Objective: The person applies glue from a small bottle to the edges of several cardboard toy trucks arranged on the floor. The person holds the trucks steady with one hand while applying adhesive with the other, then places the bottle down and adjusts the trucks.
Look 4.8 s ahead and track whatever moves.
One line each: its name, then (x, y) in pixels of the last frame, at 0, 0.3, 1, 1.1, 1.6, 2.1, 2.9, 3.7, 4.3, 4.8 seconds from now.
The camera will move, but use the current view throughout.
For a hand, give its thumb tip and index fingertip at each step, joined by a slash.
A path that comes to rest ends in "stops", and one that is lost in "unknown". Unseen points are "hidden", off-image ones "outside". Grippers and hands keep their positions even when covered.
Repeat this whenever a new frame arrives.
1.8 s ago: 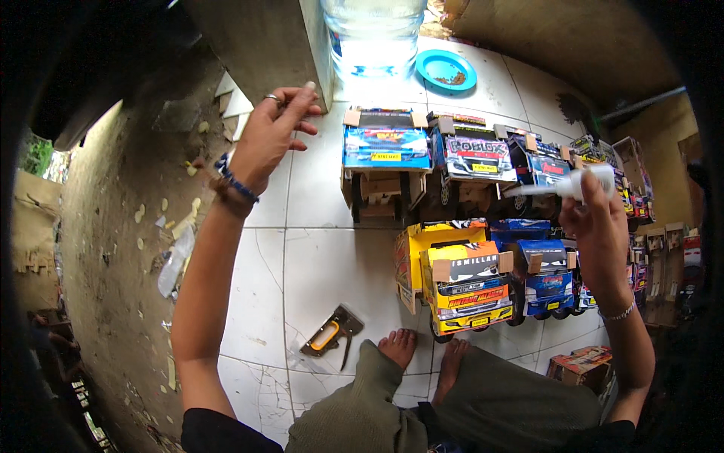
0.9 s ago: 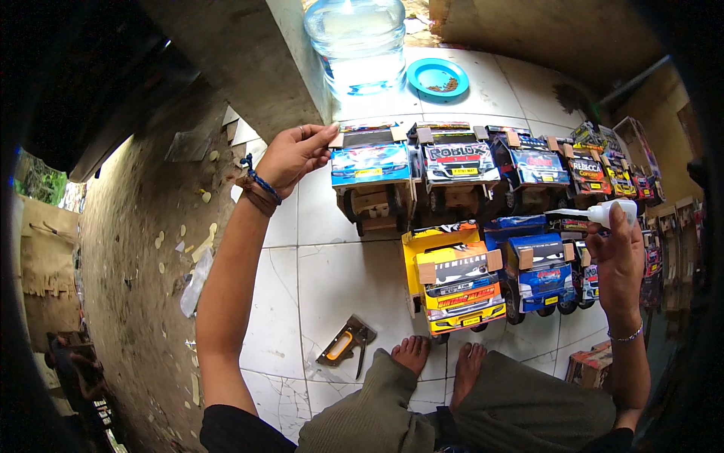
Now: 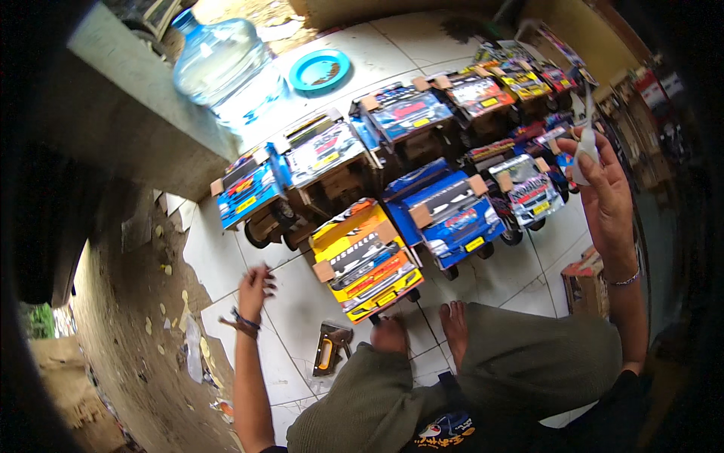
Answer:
small white glue bottle: (586, 153) (623, 243) (635, 296) (628, 301) (600, 303) hidden hidden hidden hidden hidden
open printed cardboard box of wooden parts and tools: (586, 285) (586, 285) (586, 285) (586, 285) (586, 285) (586, 285) (586, 285) (606, 274) (600, 303) (574, 382)
left hand: (263, 265)/(270, 270) (355, 334)/(349, 336) (391, 330)/(379, 325) (390, 331)/(379, 325) (385, 335)/(375, 328) (378, 341)/(368, 334) (392, 340)/(384, 323) (389, 327)/(385, 307) (380, 325)/(378, 306) (382, 325)/(381, 306)
right hand: (587, 162)/(581, 138) (618, 243)/(619, 233) (636, 291)/(638, 297) (629, 297)/(631, 303) (600, 303)/(603, 304) (601, 310)/(604, 308) (477, 329)/(471, 320) (582, 287)/(596, 281) (579, 336)/(587, 328) (537, 411)/(547, 404)

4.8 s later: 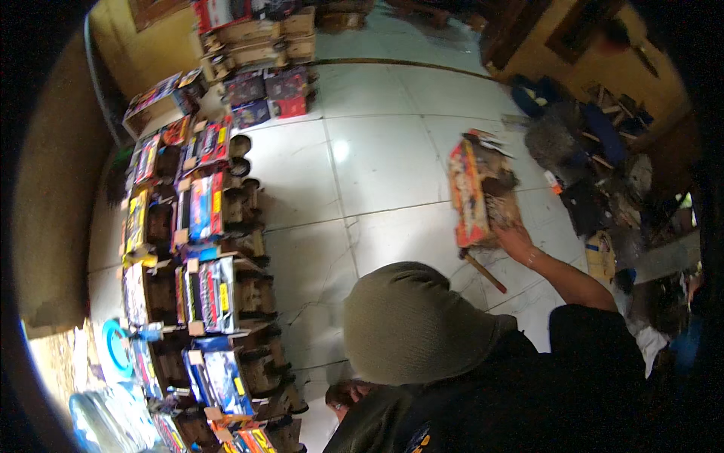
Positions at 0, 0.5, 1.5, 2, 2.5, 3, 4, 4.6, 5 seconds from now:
open printed cardboard box of wooden parts and tools: (483, 193) (508, 232) (503, 183) (503, 183) hidden hidden hidden hidden hidden
cardboard toy truck with light blue and red cab: (206, 210) (206, 210) (208, 245) (231, 187) (288, 110) (284, 107) (263, 115) (257, 101) (260, 103)
cardboard toy truck with red cab: (212, 144) (212, 144) (212, 144) (219, 128) (286, 160) (295, 163) (278, 166) (262, 150) (258, 156)
left hand: (351, 384)/(333, 379) (357, 386)/(340, 382) (335, 378)/(320, 379) (321, 369)/(308, 373) (323, 379)/(312, 387) (347, 391)/(338, 400) (346, 395)/(339, 404) (337, 393)/(332, 400) (338, 394)/(333, 400)
right hand: (498, 242)/(495, 228) (521, 289)/(519, 274) (252, 237)/(237, 225) (269, 194)/(257, 182) (299, 104)/(297, 107) (287, 90)/(288, 91) (338, 100)/(337, 104) (280, 131)/(274, 137) (257, 134)/(255, 142)

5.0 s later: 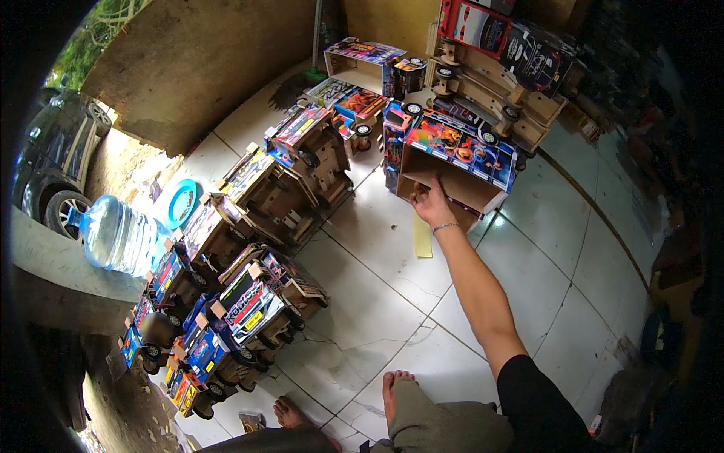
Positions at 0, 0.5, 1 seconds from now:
left hand: (286, 396)/(278, 394) (296, 396)/(294, 395) (327, 396)/(327, 395)
right hand: (433, 171)/(427, 175) (426, 172)/(424, 173) (388, 254)/(383, 261)

